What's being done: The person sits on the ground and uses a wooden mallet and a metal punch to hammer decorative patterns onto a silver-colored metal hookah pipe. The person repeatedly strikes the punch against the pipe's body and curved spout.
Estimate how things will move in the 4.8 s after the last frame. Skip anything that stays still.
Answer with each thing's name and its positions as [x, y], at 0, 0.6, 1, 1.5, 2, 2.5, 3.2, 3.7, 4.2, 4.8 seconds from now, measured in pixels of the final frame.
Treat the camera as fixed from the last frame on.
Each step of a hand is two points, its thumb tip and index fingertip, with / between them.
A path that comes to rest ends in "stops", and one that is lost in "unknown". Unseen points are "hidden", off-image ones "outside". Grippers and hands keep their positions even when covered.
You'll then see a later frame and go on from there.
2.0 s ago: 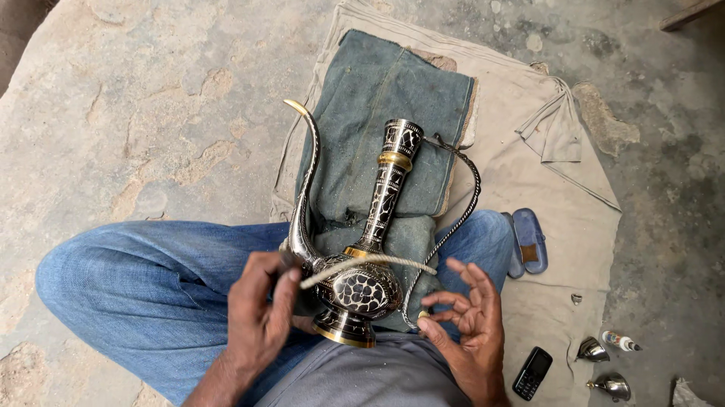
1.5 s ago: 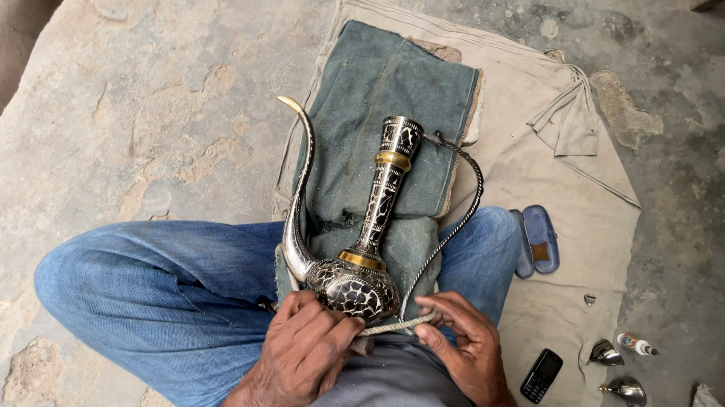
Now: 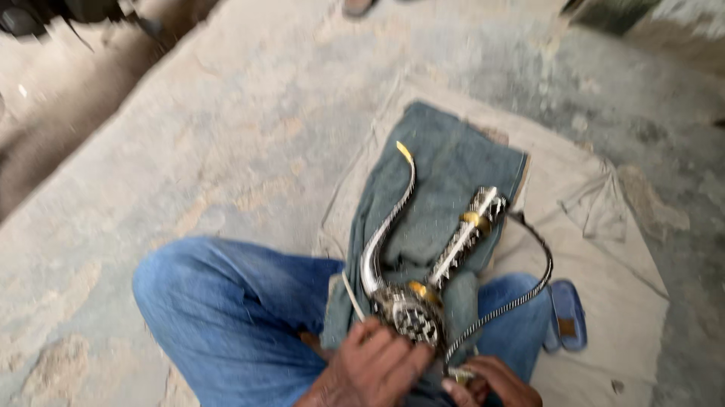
dark metal punch: hidden hidden hidden [363, 209] [388, 197] [399, 201] [403, 197] [406, 199] [405, 204] [412, 205]
dark wooden mallet stick: hidden hidden hidden hidden outside [655, 208] [498, 129] [501, 182] [561, 166] [521, 193]
beige rope loop: [355, 303] [401, 372] [383, 346] stops
left hand: [415, 362]/[426, 345] [386, 396]/[399, 375] [327, 332]/[337, 309] [374, 224]/[376, 207] [393, 220]/[395, 189] [400, 229]/[398, 190] [405, 226]/[404, 185] [407, 226]/[408, 182] [403, 231]/[408, 191] [408, 232]/[415, 192]
right hand: [456, 370]/[461, 354] [489, 374]/[504, 343] [460, 358]/[467, 334] [464, 271]/[459, 257] [530, 383]/[525, 379] [603, 294]/[618, 264] [554, 195]/[534, 160] [555, 205]/[538, 171] [560, 236]/[560, 205] [563, 247]/[554, 212]

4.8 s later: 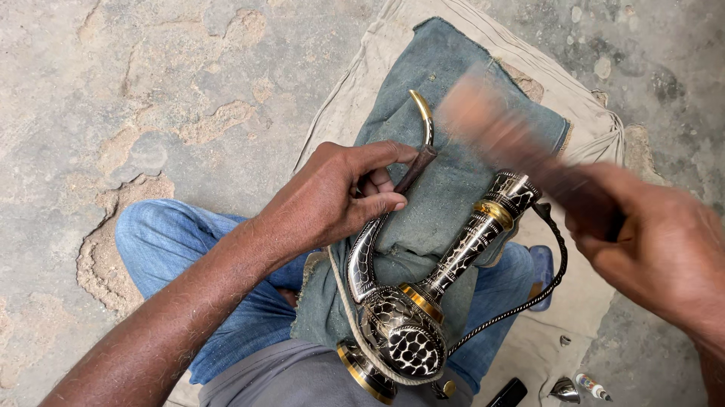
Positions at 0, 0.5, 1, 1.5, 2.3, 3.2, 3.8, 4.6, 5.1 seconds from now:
dark metal punch: [413, 172] [415, 174] [419, 175] [421, 172] [399, 169] [413, 182] [415, 180] stops
dark wooden mallet stick: [537, 161] [529, 170] [536, 185] [546, 169] [660, 246] [542, 191] [572, 166] [592, 168] [563, 187]
left hand: [404, 206]/[419, 155] [402, 207]/[418, 159] [407, 209]/[425, 157] [407, 207]/[427, 154] [396, 208]/[406, 164] [402, 217]/[419, 169] [404, 214]/[423, 163] [406, 216]/[426, 163] [405, 219]/[429, 165]
right hand: [570, 229]/[571, 190] [572, 238]/[568, 202] [581, 232]/[576, 198] [589, 241]/[582, 205] [597, 254]/[636, 187] [563, 257]/[579, 191] [558, 254]/[574, 187] [572, 255]/[582, 208] [571, 259]/[578, 214]

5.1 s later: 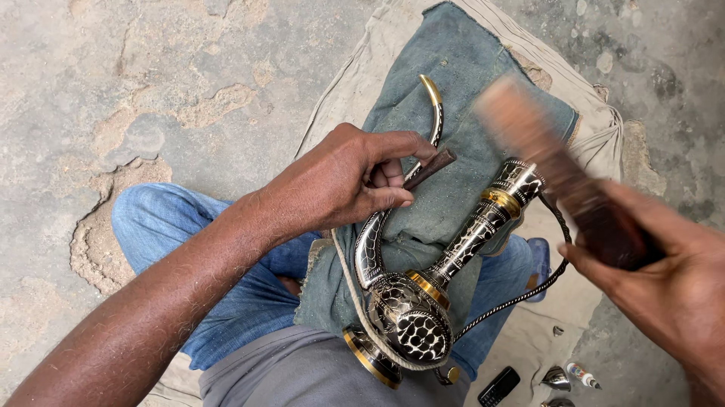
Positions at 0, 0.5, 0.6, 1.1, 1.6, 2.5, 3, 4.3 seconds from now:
dark metal punch: [427, 170] [423, 169] [415, 172] [414, 174] [417, 175] [423, 176] [426, 180] [364, 178]
dark wooden mallet stick: [566, 179] [586, 168] [679, 204] [540, 192] [542, 178] [649, 164] [588, 176] [498, 119]
left hand: [411, 207]/[437, 153] [410, 203]/[433, 154] [404, 206]/[419, 159] [401, 210]/[423, 159] [404, 212]/[422, 163] [408, 212]/[428, 160] [412, 215]/[433, 162] [381, 209]/[365, 164]
right hand: [572, 250]/[581, 205] [586, 246]/[614, 192] [614, 234]/[655, 176] [557, 257]/[579, 184] [565, 244]/[583, 190] [586, 244]/[599, 192] [571, 256]/[581, 199] [580, 164]/[544, 100]

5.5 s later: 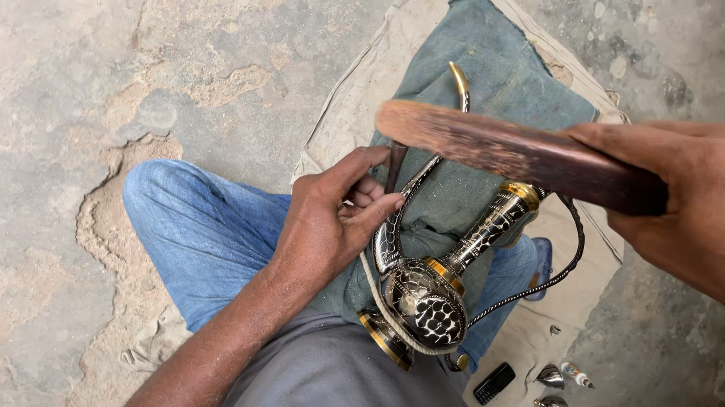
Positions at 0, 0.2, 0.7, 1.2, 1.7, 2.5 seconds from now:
dark wooden mallet stick: [523, 156] [527, 155] [530, 90] [513, 153] [512, 140] [526, 160]
right hand: [589, 178]/[556, 128] [588, 180]/[555, 120] [575, 171]/[557, 121] [582, 178]/[551, 119] [590, 181]/[563, 119] [595, 198]/[562, 139]

